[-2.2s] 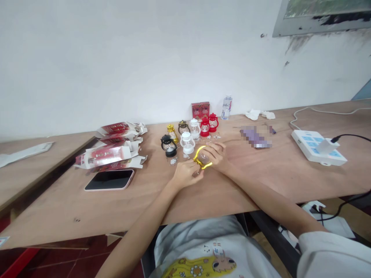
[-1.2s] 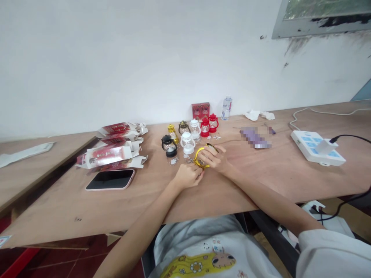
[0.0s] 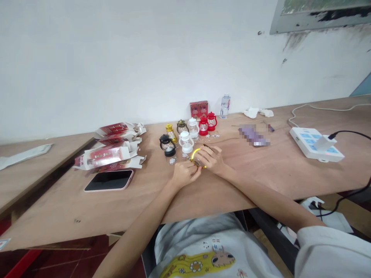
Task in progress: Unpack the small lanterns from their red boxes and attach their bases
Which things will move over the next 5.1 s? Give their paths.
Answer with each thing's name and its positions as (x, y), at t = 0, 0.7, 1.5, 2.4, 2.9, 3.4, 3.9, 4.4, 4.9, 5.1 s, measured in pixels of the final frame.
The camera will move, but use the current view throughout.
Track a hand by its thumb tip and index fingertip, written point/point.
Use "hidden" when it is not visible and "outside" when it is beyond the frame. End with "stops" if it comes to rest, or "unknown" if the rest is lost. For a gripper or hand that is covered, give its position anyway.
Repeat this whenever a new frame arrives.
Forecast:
gold mini lantern: (200, 158) (200, 158) (201, 158) (221, 136) (208, 140) (196, 157) (190, 157) (184, 153) (188, 154) (188, 154)
small white battery cover: hidden hidden hidden hidden hidden hidden (192, 159) (187, 153) (190, 154) (191, 154)
left hand: (200, 167)/(192, 175) (201, 170)/(196, 173) (194, 162)/(188, 171) (206, 150)/(207, 150) (203, 159)/(202, 145) (193, 157)/(199, 150) (194, 160)/(190, 149) (189, 157)/(184, 146) (191, 159)/(186, 148) (191, 160)/(187, 149)
right hand: (199, 156)/(194, 157) (199, 157)/(194, 157) (199, 157)/(197, 151) (213, 138)/(219, 136) (210, 139)/(204, 143) (200, 149)/(192, 157) (199, 161)/(196, 159) (205, 147)/(203, 150) (201, 151)/(198, 149) (202, 151)/(199, 152)

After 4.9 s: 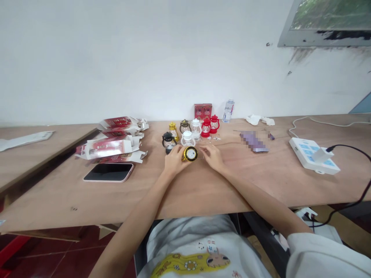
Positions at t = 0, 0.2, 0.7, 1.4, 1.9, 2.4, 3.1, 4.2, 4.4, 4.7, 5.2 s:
small white battery cover: (191, 154) (192, 154) (191, 153) (193, 155) (194, 158) (196, 160) (202, 151) hidden hidden hidden hidden
right hand: (202, 151)/(199, 150) (202, 152)/(200, 152) (203, 160)/(203, 158) (203, 150)/(201, 149) (197, 158)/(193, 157) (198, 158)/(198, 159) (205, 148)/(205, 151) (197, 157)/(193, 157) (197, 157)/(193, 158) (197, 158)/(195, 160) (197, 159)/(196, 162)

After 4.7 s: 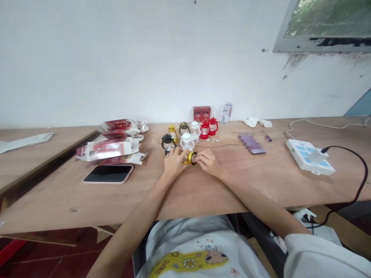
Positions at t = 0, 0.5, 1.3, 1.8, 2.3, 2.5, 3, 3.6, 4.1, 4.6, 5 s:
gold mini lantern: (189, 158) (188, 159) (189, 157) (187, 154) (188, 153) (181, 150) (181, 151) (182, 150) (182, 151) stops
left hand: (190, 161)/(188, 151) (190, 163)/(189, 152) (192, 161)/(189, 152) (184, 156)/(185, 146) (187, 153)/(194, 149) (178, 151)/(183, 143) (177, 152)/(181, 142) (177, 152)/(182, 143) (178, 153)/(182, 143) (177, 152)/(182, 143) (181, 152)/(185, 143)

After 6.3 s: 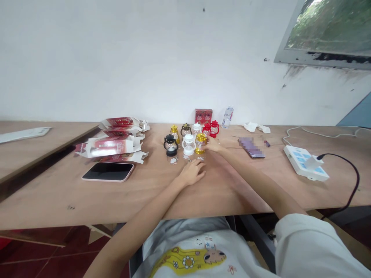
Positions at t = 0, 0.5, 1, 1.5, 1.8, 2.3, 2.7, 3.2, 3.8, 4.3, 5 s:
red lantern box: (208, 117) (208, 117) (205, 114) (205, 115) (200, 112) (221, 115) (227, 136) (223, 137) (221, 141) stops
left hand: (205, 172)/(206, 166) (206, 172)/(206, 163) (204, 172)/(207, 164) (202, 174)/(204, 170) (194, 171)/(195, 171) (197, 169)/(196, 168) (193, 162)/(193, 159) (198, 166)/(198, 167) (199, 166)/(198, 167) (202, 166)/(196, 165) (197, 165)/(197, 168)
right hand: (200, 149)/(200, 141) (214, 129)/(214, 123) (207, 115)/(204, 108) (197, 119)/(198, 110) (196, 115)/(200, 106) (222, 122)/(236, 111) (233, 139)/(237, 142) (229, 141)/(235, 141) (226, 143)/(231, 145) stops

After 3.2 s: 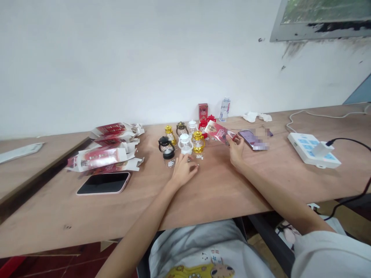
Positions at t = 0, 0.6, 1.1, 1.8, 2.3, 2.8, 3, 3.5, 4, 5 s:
red lantern box: (220, 133) (219, 137) (219, 137) (220, 138) (222, 138) (226, 140) (226, 141) (238, 135) (237, 140) (237, 140)
left hand: (197, 167)/(197, 167) (199, 166)/(198, 167) (201, 166)/(195, 165) (196, 166)/(197, 168) (195, 168)/(199, 167) (203, 173)/(199, 172) (205, 173)/(200, 171) (199, 171)/(200, 172) (199, 172)/(199, 169) (190, 163)/(193, 162)
right hand: (228, 136)/(234, 135) (224, 139)/(230, 140) (225, 138)/(231, 140) (224, 138)/(231, 140) (224, 139)/(234, 140) (229, 148)/(238, 139) (227, 148)/(238, 137) (235, 142)/(248, 132) (212, 152)/(211, 144) (198, 176)/(196, 172)

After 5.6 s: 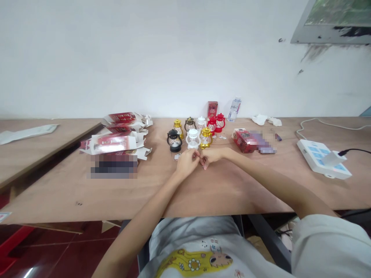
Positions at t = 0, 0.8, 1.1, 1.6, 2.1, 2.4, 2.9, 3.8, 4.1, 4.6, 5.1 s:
red lantern box: (245, 141) (245, 141) (245, 141) (245, 141) (245, 141) (245, 141) (245, 141) (249, 133) (209, 139) (194, 145) (194, 146)
left hand: (196, 158)/(199, 157) (192, 154)/(194, 152) (192, 154)/(194, 152) (186, 148)/(188, 147) (185, 149)/(187, 148) (189, 152)/(192, 151) (202, 160)/(204, 155) (203, 158)/(204, 148) (201, 150)/(193, 135) (183, 139)/(186, 138) (190, 143)/(177, 138)
right hand: (204, 172)/(203, 168) (203, 172)/(203, 168) (205, 170)/(204, 168) (197, 157)/(197, 156) (198, 145)/(194, 144) (208, 154)/(208, 153) (209, 152)/(208, 153) (244, 138)/(262, 128) (217, 149)/(236, 135) (206, 159)/(212, 144) (205, 159)/(212, 148)

